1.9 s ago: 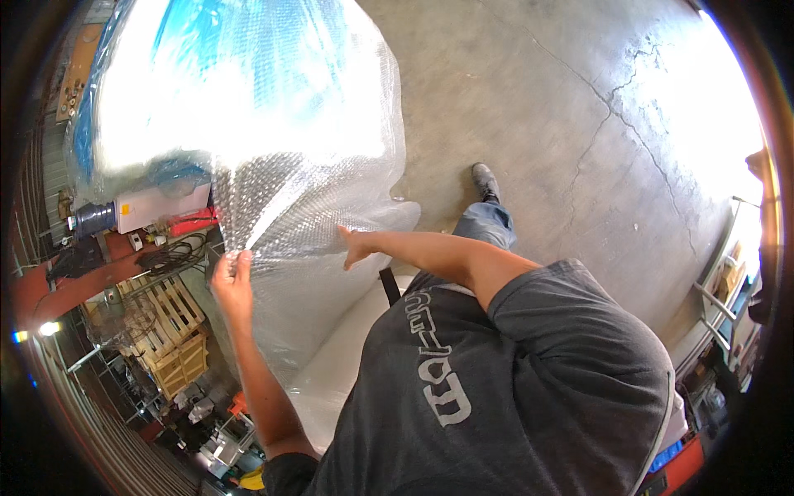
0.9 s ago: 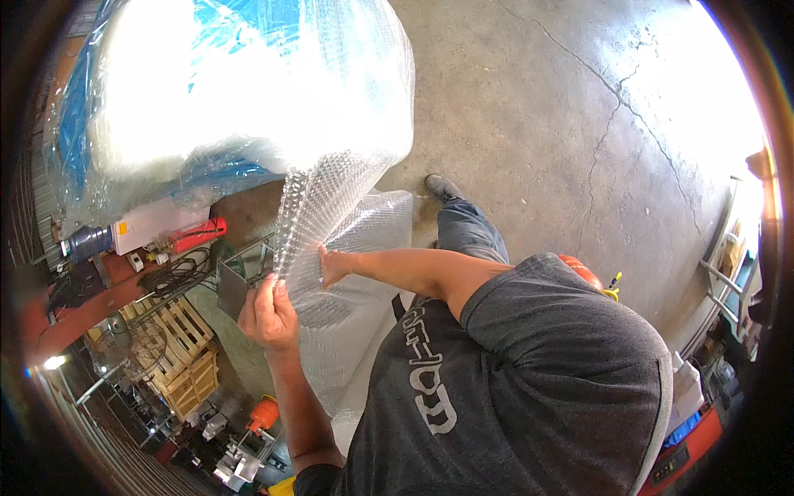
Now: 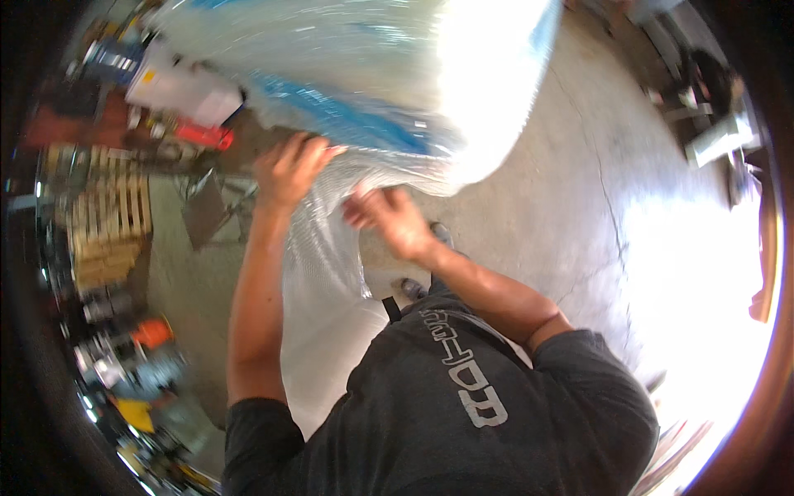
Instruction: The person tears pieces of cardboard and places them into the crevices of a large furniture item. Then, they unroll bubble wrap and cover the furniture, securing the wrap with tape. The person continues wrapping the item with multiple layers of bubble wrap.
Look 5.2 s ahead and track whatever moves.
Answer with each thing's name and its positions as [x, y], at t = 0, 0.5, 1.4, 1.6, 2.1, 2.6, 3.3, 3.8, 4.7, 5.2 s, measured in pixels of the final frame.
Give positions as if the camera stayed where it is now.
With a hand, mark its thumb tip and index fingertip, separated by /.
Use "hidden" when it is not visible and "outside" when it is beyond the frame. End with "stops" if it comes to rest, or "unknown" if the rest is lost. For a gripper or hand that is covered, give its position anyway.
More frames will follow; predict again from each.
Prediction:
large roll of clear bubble wrap: [325, 335] [273, 425] [265, 417] [247, 388] [199, 223] [169, 113] [199, 20] outside outside [235, 30]
left hand: [335, 151]/[321, 148] [252, 413]/[247, 412] [278, 421]/[286, 425] [262, 388]/[275, 400] [201, 234]/[200, 255] [170, 94]/[164, 109] outside outside [247, 50]/[255, 48] outside
right hand: [351, 194]/[348, 213] [407, 112]/[391, 123] [410, 127]/[404, 122] [435, 117]/[416, 120] [415, 144]/[403, 161] [430, 159]/[419, 158] [474, 231]/[493, 227] [367, 218]/[379, 230] [350, 133]/[372, 155] [328, 124]/[338, 149]

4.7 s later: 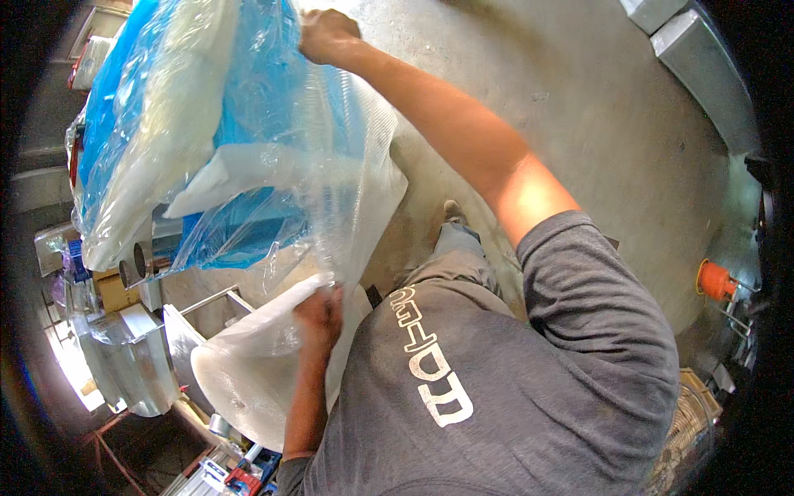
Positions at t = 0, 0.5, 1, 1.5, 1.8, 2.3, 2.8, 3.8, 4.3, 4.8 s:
large roll of clear bubble wrap: [261, 366] [311, 320] [311, 316] [308, 332] [292, 339] [241, 387] [291, 342] [240, 397] [234, 399] [193, 343]
left hand: [333, 290]/[330, 287] [246, 309]/[250, 303] [255, 328]/[259, 331] [230, 326]/[233, 331] [214, 308]/[216, 310] [254, 289]/[248, 292] [240, 312]/[229, 315] [246, 393]/[244, 395] [248, 387]/[250, 397] [196, 326]/[199, 338]
right hand: [309, 40]/[314, 23] [366, 161]/[385, 146] [353, 232]/[372, 227] [336, 261]/[354, 252] [351, 275]/[359, 266] [301, 254]/[324, 253] [355, 225]/[364, 215] [264, 279]/[273, 284] [254, 268]/[268, 272] [270, 278]/[281, 277]

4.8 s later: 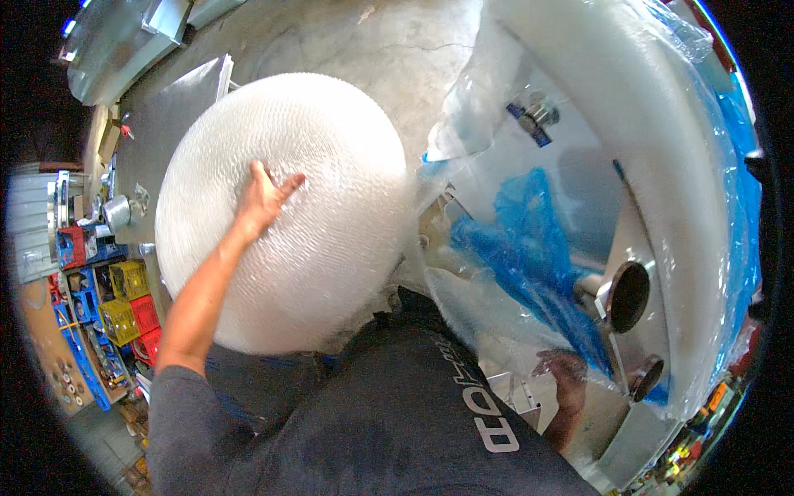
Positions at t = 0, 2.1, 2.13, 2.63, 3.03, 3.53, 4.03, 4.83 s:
large roll of clear bubble wrap: [285, 211] [351, 29] [353, 31] [402, 66] [404, 101] [400, 103] [404, 91] [400, 129]
left hand: [301, 180]/[262, 174] [404, 7]/[409, 7] [405, 1]/[412, 2] outside outside outside outside outside
right hand: [550, 363]/[546, 362] [369, 225]/[368, 219] [363, 212]/[362, 207] [399, 174]/[398, 173] [408, 167]/[406, 161] [381, 177]/[377, 170] [397, 155]/[392, 148] [411, 234]/[406, 230]

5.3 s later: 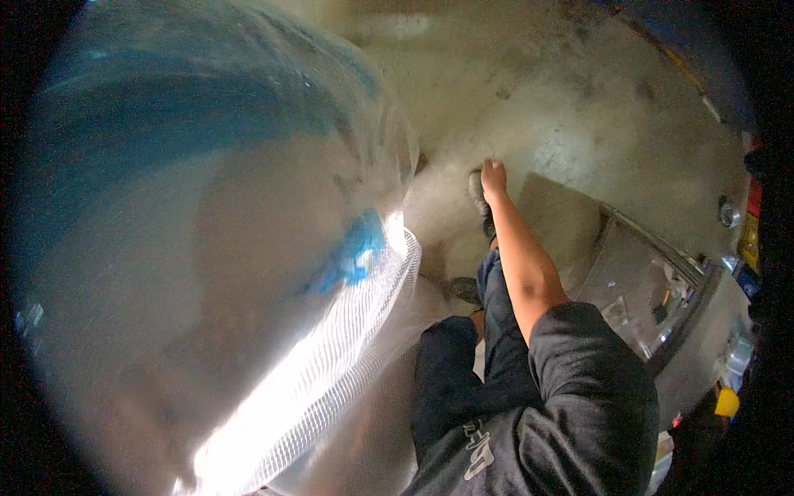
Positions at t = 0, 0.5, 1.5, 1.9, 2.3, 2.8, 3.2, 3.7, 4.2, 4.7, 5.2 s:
large roll of clear bubble wrap: [341, 384] outside [261, 488] [162, 444] [102, 366] [93, 337] [88, 350] [113, 342] [171, 294] [206, 268] [211, 263]
left hand: [209, 447]/[207, 446] [206, 453]/[199, 459] [276, 463]/[280, 460] [171, 413]/[177, 418] [104, 328]/[113, 336] [91, 262]/[86, 259] [152, 372]/[150, 363] [109, 337]/[108, 333] [61, 292]/[54, 280] [70, 289]/[62, 281] [76, 277]/[67, 270]
right hand: [485, 158]/[484, 167] [226, 494]/[272, 479] [158, 435]/[189, 446] [171, 468]/[206, 484] [258, 490]/[296, 461] [217, 446]/[231, 454] [190, 442]/[210, 449] [207, 434]/[222, 429] [285, 270]/[288, 270] [305, 221]/[307, 212] [295, 231]/[289, 227]

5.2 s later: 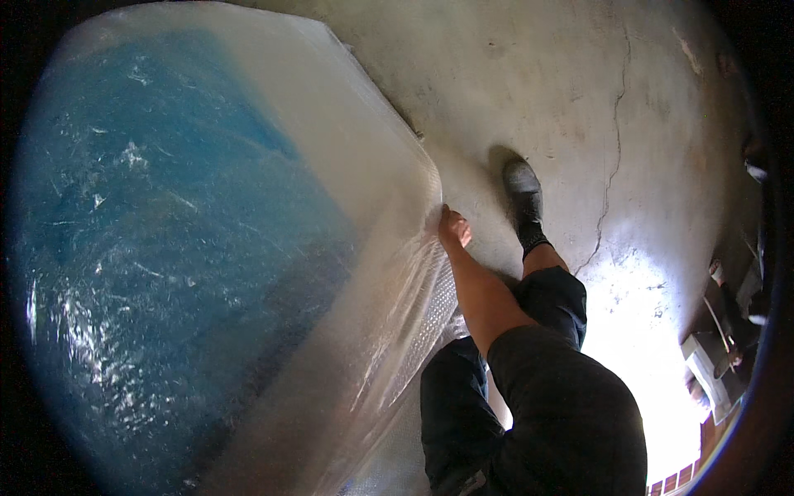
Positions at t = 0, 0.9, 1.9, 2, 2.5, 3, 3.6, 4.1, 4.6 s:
large roll of clear bubble wrap: [391, 347] outside outside outside outside [199, 484] [138, 395] [143, 414] [144, 446]
left hand: outside outside outside outside outside [201, 455]/[210, 455] [135, 351]/[140, 350] [176, 428]/[163, 420] [152, 443]/[148, 439]
right hand: [448, 204]/[450, 217] outside outside outside outside unknown

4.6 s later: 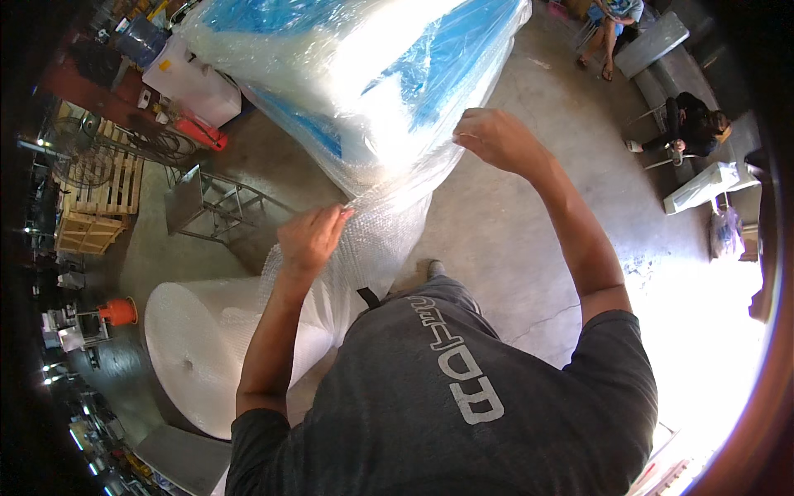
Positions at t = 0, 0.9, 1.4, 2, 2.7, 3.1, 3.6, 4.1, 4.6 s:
large roll of clear bubble wrap: [223, 353] [196, 343] [186, 343] [173, 273] [176, 75] [213, 26] [220, 18] [205, 25] [206, 24]
left hand: [346, 214]/[336, 213] [329, 222]/[322, 217] [198, 351]/[190, 356] [184, 254]/[177, 261] [189, 53]/[179, 58] [234, 3]/[233, 9] [255, 54]/[265, 41] [217, 85]/[214, 80] [252, 56]/[255, 47]
right hand: [462, 140]/[463, 137] [338, 185]/[332, 206] [353, 168]/[346, 182] [377, 171]/[374, 175] [374, 202]/[374, 199] [393, 249]/[396, 245] [392, 214]/[390, 223] [370, 189]/[369, 201] [324, 160]/[317, 178]

